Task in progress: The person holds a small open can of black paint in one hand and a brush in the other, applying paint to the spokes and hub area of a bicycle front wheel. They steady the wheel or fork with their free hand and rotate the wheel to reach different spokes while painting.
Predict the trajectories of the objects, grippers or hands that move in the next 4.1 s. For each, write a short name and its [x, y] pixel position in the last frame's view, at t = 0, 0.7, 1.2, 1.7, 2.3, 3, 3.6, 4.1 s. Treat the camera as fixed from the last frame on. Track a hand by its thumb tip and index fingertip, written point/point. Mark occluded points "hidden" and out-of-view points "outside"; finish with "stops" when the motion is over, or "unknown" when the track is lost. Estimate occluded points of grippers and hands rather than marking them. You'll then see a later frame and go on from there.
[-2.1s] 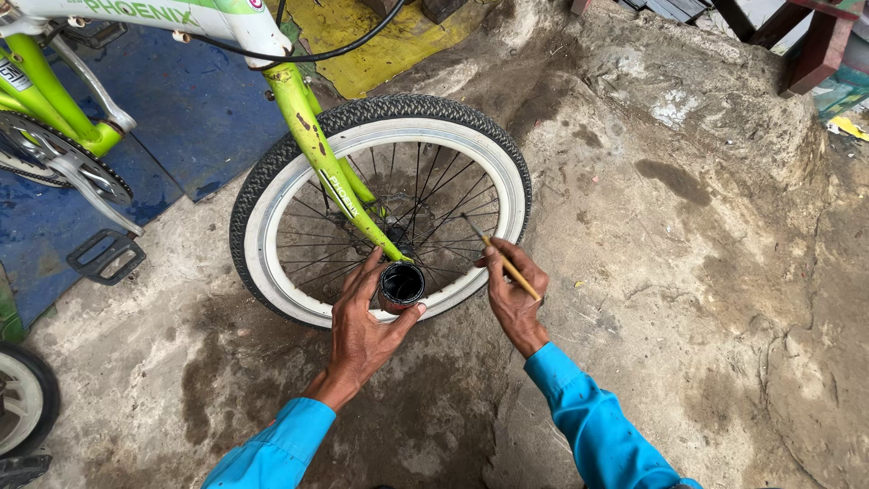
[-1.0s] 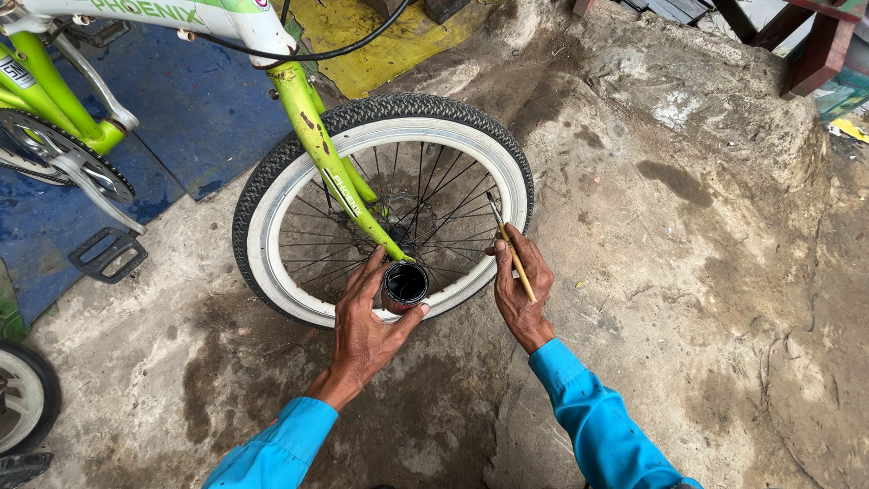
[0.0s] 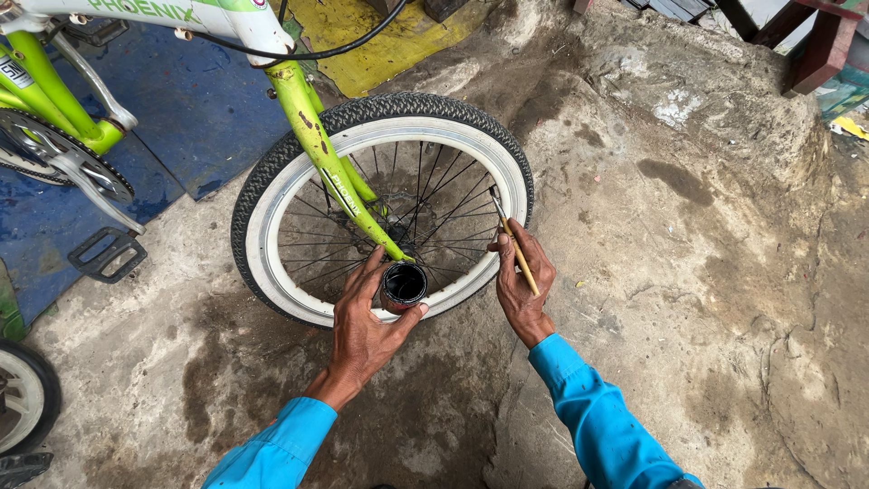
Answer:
thin wooden-handled paintbrush: [513, 243] [512, 244] [503, 242] [491, 245] [517, 218] [463, 201] [461, 202] [513, 228]
right hand: [502, 237]/[509, 218] [498, 237]/[504, 219] [489, 239]/[494, 222] [476, 241]/[478, 226] [503, 209]/[505, 212] [449, 201]/[458, 204] [451, 201]/[459, 204] [505, 222]/[503, 221]

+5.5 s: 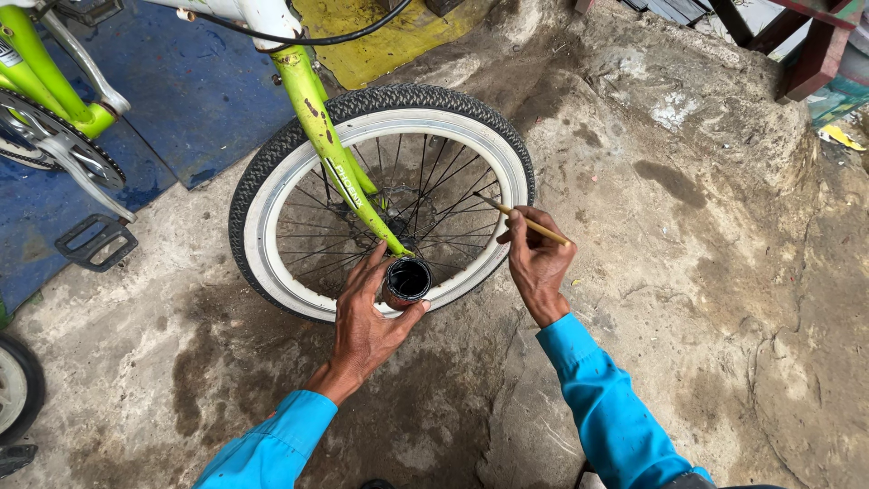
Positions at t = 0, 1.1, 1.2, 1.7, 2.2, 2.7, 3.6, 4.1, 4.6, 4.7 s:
small open can of black paint: [406, 281] [405, 283] [407, 283] [423, 278] [418, 288] stops
thin wooden-handled paintbrush: [521, 219] [521, 222] [526, 222] [525, 234] [507, 246] [494, 261] [467, 245] stops
left hand: [424, 305]/[398, 258] [424, 306]/[398, 258] [424, 307]/[397, 257] [443, 298]/[413, 257] [448, 295]/[420, 276] [452, 304]/[412, 272] stops
right hand: [513, 212]/[513, 209] [515, 219]/[514, 212] [520, 218]/[521, 210] [519, 229]/[521, 221] [502, 245]/[502, 235] [491, 260]/[488, 252] [471, 242]/[463, 235] stops

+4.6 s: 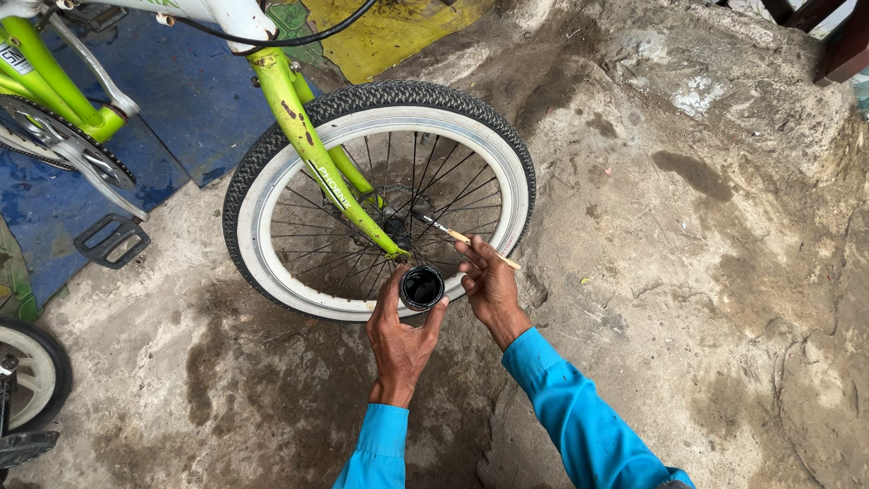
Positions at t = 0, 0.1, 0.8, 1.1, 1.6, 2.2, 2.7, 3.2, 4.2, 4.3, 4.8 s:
thin wooden-handled paintbrush: [470, 242] [466, 241] [476, 240] [473, 243] [482, 240] [471, 231] [471, 222] [471, 233] [511, 241] [517, 251] [478, 246]
right hand: [476, 236]/[468, 234] [472, 238]/[465, 235] [482, 238]/[474, 231] [476, 240]/[470, 235] [485, 239]/[480, 236] [465, 222]/[461, 224] [465, 214]/[460, 214] [464, 226]/[459, 223] [512, 237]/[508, 234] [518, 241]/[512, 243] [471, 245]/[469, 236]

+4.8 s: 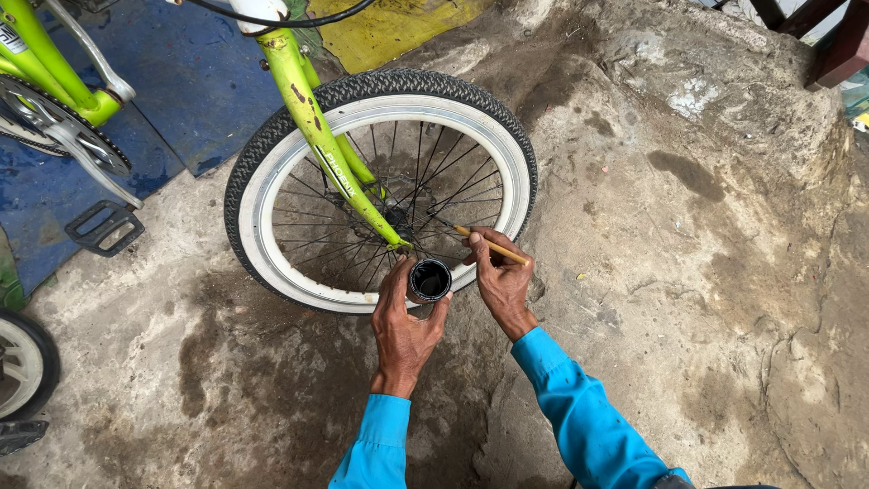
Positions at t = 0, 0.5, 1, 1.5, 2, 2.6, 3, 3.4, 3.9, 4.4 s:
thin wooden-handled paintbrush: [479, 239] [467, 234] [463, 235] [475, 232] [482, 234] [507, 235] [509, 235] [511, 236] [481, 259] [462, 265]
right hand: [473, 238]/[470, 229] [457, 232]/[455, 224] [459, 234]/[456, 228] [473, 231]/[469, 224] [482, 233]/[478, 225] [507, 229]/[503, 223] [510, 229]/[504, 224] [512, 228]/[506, 225] [466, 258]/[465, 265] [444, 270]/[449, 268]

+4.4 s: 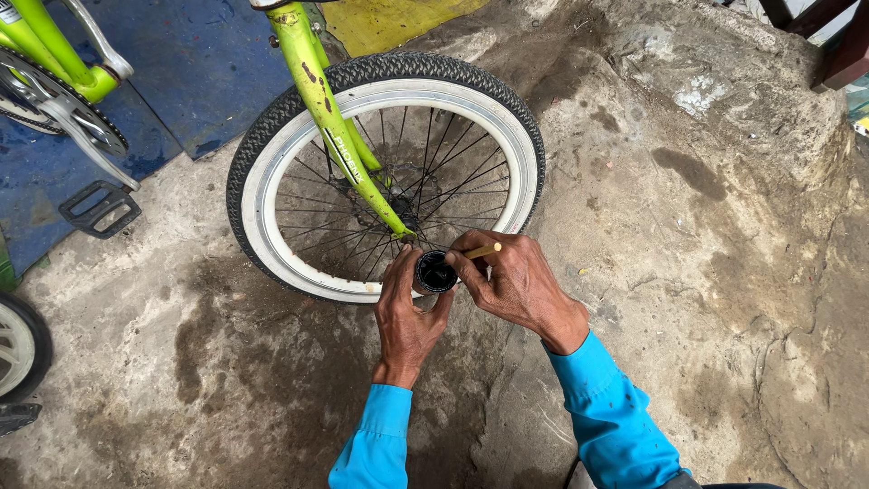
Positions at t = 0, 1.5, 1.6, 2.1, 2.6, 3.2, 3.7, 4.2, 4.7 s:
thin wooden-handled paintbrush: [470, 255] [533, 241] [530, 245] [504, 251] [517, 239] [507, 240] [513, 241] [520, 243] [523, 246]
right hand: [452, 260]/[456, 259] [536, 243]/[536, 229] [530, 246]/[532, 232] [507, 252]/[502, 241] [521, 236]/[515, 227] [508, 240]/[504, 231] [511, 241]/[513, 230] [518, 243]/[521, 231] [522, 245]/[522, 234]

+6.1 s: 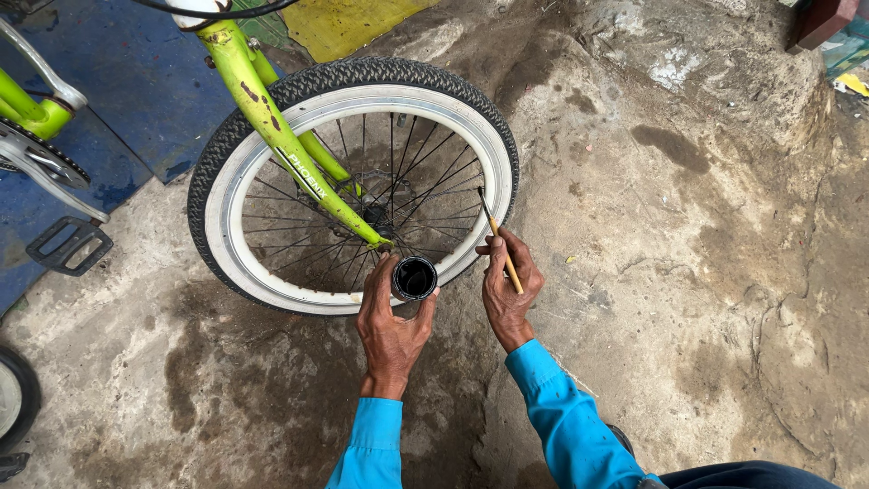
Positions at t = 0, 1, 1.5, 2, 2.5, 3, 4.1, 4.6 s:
thin wooden-handled paintbrush: [500, 240] [472, 246] [454, 245] [496, 241] [498, 242] [504, 235] [465, 247] [455, 250]
right hand: [497, 241]/[499, 229] [467, 250]/[468, 234] [449, 251]/[449, 233] [493, 242]/[496, 230] [496, 242]/[496, 230] [500, 237]/[504, 222] [460, 249]/[462, 236] [451, 252]/[450, 238]

